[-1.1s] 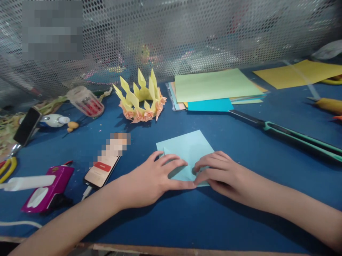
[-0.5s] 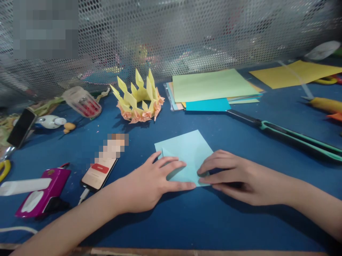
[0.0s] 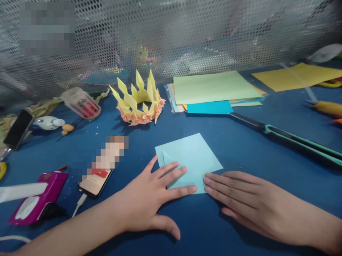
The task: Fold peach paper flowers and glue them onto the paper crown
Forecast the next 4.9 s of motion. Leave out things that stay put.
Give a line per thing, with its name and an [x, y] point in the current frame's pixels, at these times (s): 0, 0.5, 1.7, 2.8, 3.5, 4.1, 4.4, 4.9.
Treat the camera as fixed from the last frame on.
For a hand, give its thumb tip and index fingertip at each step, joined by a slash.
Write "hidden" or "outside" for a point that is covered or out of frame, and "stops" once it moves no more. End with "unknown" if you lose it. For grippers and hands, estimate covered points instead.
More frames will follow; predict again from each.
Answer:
folded light blue paper: [183, 176] [184, 176] [188, 197] [201, 217] [198, 203] [195, 197] [191, 194] [189, 191]
green and black utility knife: [289, 137] [289, 137] [296, 139] outside outside [303, 250] [295, 248] [289, 240]
left hand: [185, 240]/[198, 189] [182, 248]/[198, 192] [176, 202]/[186, 177] [183, 207]/[192, 199] [184, 203]/[194, 199] [197, 224]/[213, 209] outside/[212, 212] [195, 245]/[211, 213]
right hand: [224, 206]/[204, 190] [225, 211]/[202, 193] [315, 159]/[318, 138] outside/[341, 231] outside/[318, 233] outside/[281, 211] outside/[275, 210] [294, 252]/[273, 204]

